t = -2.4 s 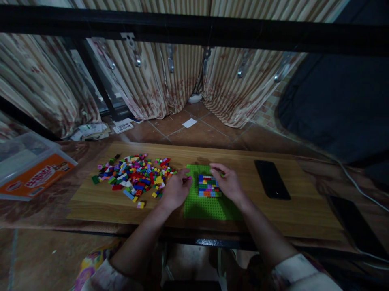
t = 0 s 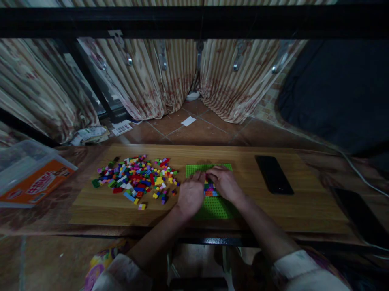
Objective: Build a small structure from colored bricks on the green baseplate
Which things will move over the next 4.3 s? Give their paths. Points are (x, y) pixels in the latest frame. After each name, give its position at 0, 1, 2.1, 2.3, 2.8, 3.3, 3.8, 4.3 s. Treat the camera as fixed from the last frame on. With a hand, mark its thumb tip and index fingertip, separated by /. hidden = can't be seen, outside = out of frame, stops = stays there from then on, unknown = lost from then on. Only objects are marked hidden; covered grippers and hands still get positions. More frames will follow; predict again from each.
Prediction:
left hand: (200, 183)/(205, 177) (199, 182)/(204, 171) (195, 181)/(197, 167) (200, 184)/(202, 169) (187, 179)/(192, 168) (136, 196)/(142, 189) (183, 181)/(185, 180) (200, 178)/(201, 179)
right hand: (209, 173)/(206, 180) (208, 175)/(205, 179) (219, 169)/(215, 168) (222, 175)/(219, 176) (224, 174)/(223, 173) (224, 172)/(225, 172) (202, 177)/(199, 170) (199, 183)/(198, 179)

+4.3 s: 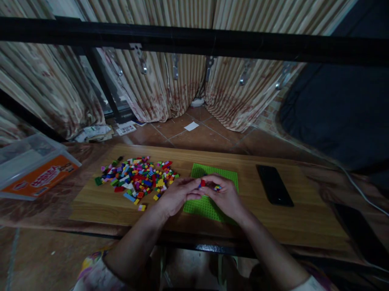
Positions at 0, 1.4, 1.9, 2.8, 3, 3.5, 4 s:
red square brick: (203, 184) (211, 178) (210, 179) (210, 179) (210, 179) (210, 178) hidden
left hand: (202, 183)/(203, 184) (196, 182)/(198, 181) (201, 189)/(202, 180) (202, 194)/(206, 178) (201, 196)/(206, 181) (200, 196)/(208, 180) (197, 178)/(200, 176)
right hand: (201, 188)/(199, 183) (217, 181)/(215, 178) (214, 182)/(210, 181) (212, 180)/(209, 182) (213, 180)/(208, 180) (212, 180)/(206, 184) (213, 179)/(207, 177)

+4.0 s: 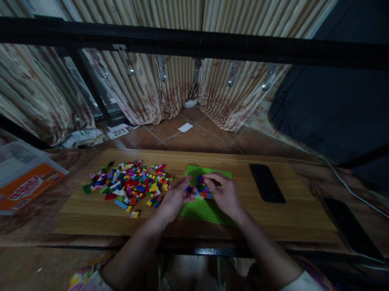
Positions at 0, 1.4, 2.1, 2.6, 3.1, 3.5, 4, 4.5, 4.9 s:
left hand: (190, 181)/(194, 179) (195, 190)/(195, 181) (196, 191)/(196, 182) (195, 191)/(196, 183) (195, 191)/(198, 185) (196, 190)/(197, 184) (196, 191)/(197, 184) (195, 192)/(197, 186) (189, 176)/(191, 178)
right hand: (206, 181)/(201, 179) (209, 182)/(209, 178) (213, 178)/(210, 176) (210, 178)/(207, 178) (209, 177)/(207, 180) (212, 174)/(208, 177) (209, 179)/(207, 177) (208, 180)/(205, 179) (218, 169)/(213, 171)

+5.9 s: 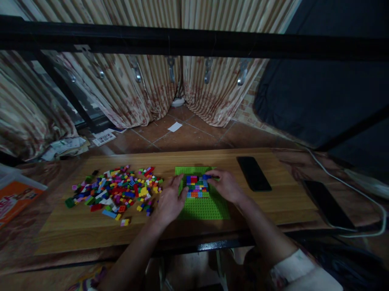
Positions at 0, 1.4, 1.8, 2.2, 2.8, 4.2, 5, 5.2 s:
long flat red brick: hidden hidden hidden hidden hidden (147, 171) (177, 186) (187, 190)
left hand: (186, 187)/(184, 175) (190, 193)/(191, 178) (190, 193)/(190, 179) (184, 190)/(182, 175) (132, 183)/(138, 180) (148, 173)/(151, 171) (187, 182)/(191, 187) (189, 182)/(192, 188)
right hand: (210, 179)/(204, 176) (202, 176)/(201, 177) (202, 175)/(200, 178) (208, 169)/(205, 174) (205, 175)/(204, 175) (202, 174)/(199, 173) (188, 191)/(187, 191) (190, 190)/(190, 189)

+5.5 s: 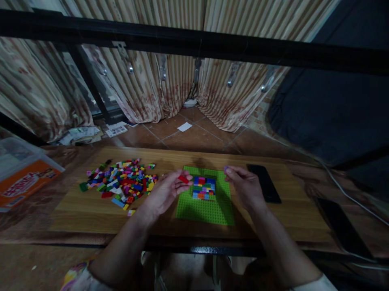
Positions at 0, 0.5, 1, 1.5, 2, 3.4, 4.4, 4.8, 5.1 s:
small pink brick: (226, 169) (213, 185) (208, 186) (208, 186) hidden hidden hidden hidden hidden
long flat red brick: (184, 179) (186, 191) (187, 194) hidden hidden hidden (189, 200) (179, 207) (178, 203)
left hand: (183, 173)/(188, 176) (188, 178)/(193, 186) (190, 181)/(194, 188) (192, 182)/(196, 191) (193, 183)/(194, 197) (195, 184)/(195, 195) (180, 179)/(183, 186) (139, 198)/(143, 198) (116, 192)/(124, 188)
right hand: (226, 171)/(225, 171) (215, 184)/(212, 185) (209, 184)/(207, 186) (210, 182)/(207, 187) (208, 182)/(206, 185) (204, 183)/(205, 177) (189, 205)/(189, 207) (178, 211)/(178, 206) (176, 207)/(178, 199)

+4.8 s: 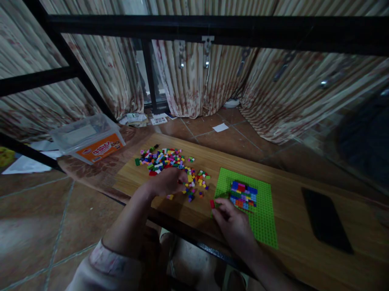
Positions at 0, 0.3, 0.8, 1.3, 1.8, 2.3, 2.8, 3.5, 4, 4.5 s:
long flat red brick: (213, 205) (212, 201) (210, 194) (210, 194) (210, 194) (210, 194) (210, 194) (210, 194) (210, 194) hidden
small blue brick: hidden hidden hidden hidden hidden (218, 201) (224, 198) (193, 159) (204, 182) hidden
small orange brick: hidden hidden hidden hidden hidden (224, 198) (231, 196) (225, 198) (259, 194) (253, 193)
left hand: (182, 184)/(184, 185) (163, 172)/(169, 171) (164, 170)/(171, 168) (170, 170)/(173, 169) (180, 176)/(179, 174) (219, 207)/(224, 202) (227, 207)/(229, 202) (198, 166)/(196, 162) (203, 184)/(207, 181) (218, 190)/(225, 186)
right hand: (215, 209)/(213, 204) (213, 204)/(214, 197) (213, 209)/(211, 203) (215, 207)/(212, 203) (215, 206)/(211, 204) (222, 200)/(219, 200) (230, 198)/(227, 198) (227, 200)/(223, 200) (262, 196)/(255, 196) (257, 194)/(251, 196)

